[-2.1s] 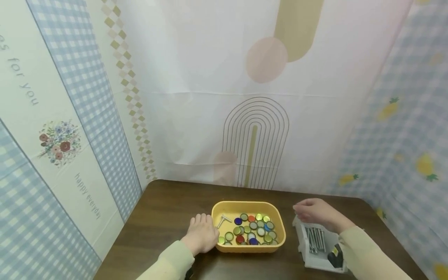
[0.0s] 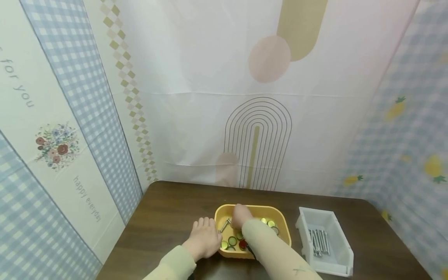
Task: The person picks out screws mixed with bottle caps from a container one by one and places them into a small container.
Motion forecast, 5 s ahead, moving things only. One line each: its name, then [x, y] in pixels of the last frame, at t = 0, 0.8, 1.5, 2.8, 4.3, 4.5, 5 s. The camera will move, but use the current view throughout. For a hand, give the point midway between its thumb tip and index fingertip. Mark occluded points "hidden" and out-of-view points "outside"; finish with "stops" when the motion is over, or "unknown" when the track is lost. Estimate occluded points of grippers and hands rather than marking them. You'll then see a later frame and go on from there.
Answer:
silver screw: [230, 221] [231, 222] [232, 223] [263, 210] [310, 225] [310, 226] [311, 234]

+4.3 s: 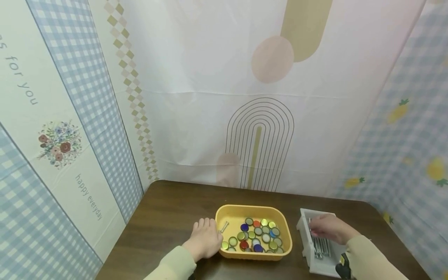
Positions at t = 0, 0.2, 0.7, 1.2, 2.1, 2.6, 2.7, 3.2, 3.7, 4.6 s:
silver screw: [311, 227] [311, 229] [312, 236] hidden hidden hidden hidden hidden hidden hidden
silver screw: [225, 227] [225, 227] [225, 227] [225, 227] [225, 227] [223, 229] [224, 229] [227, 230] [232, 229] [261, 216]
right hand: [311, 226] [311, 229] [310, 229] [311, 221] [239, 215] [228, 224] [227, 225] [230, 226] [233, 226] [264, 216]

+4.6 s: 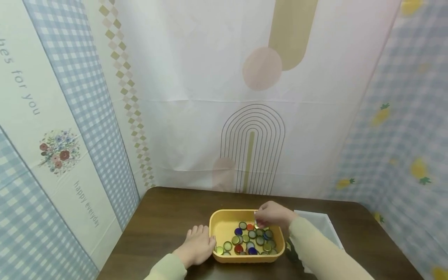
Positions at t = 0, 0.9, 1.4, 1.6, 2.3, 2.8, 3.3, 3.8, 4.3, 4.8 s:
silver screw: [255, 218] [311, 230] [309, 235] [311, 235] [310, 238] [309, 241] [309, 243] [308, 243] hidden hidden
left hand: [214, 236] [214, 236] [212, 231] [212, 232] [212, 234] [211, 220] stops
right hand: [258, 218] [313, 226] [313, 231] [314, 231] [316, 236] [314, 238] [313, 242] [314, 243] [310, 228] [267, 220]

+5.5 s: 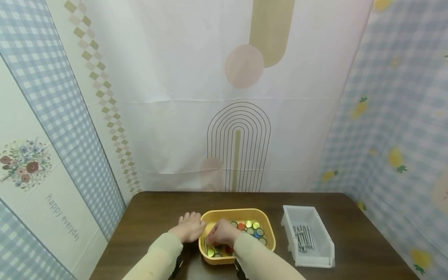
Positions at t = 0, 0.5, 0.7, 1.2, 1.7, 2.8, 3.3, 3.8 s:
silver screw: [206, 245] [207, 246] [207, 245] [208, 246] [209, 246] [256, 218] [284, 217] [297, 233]
right hand: [210, 242] [212, 243] [213, 242] [213, 241] [213, 242] [259, 218] [286, 215] [305, 228]

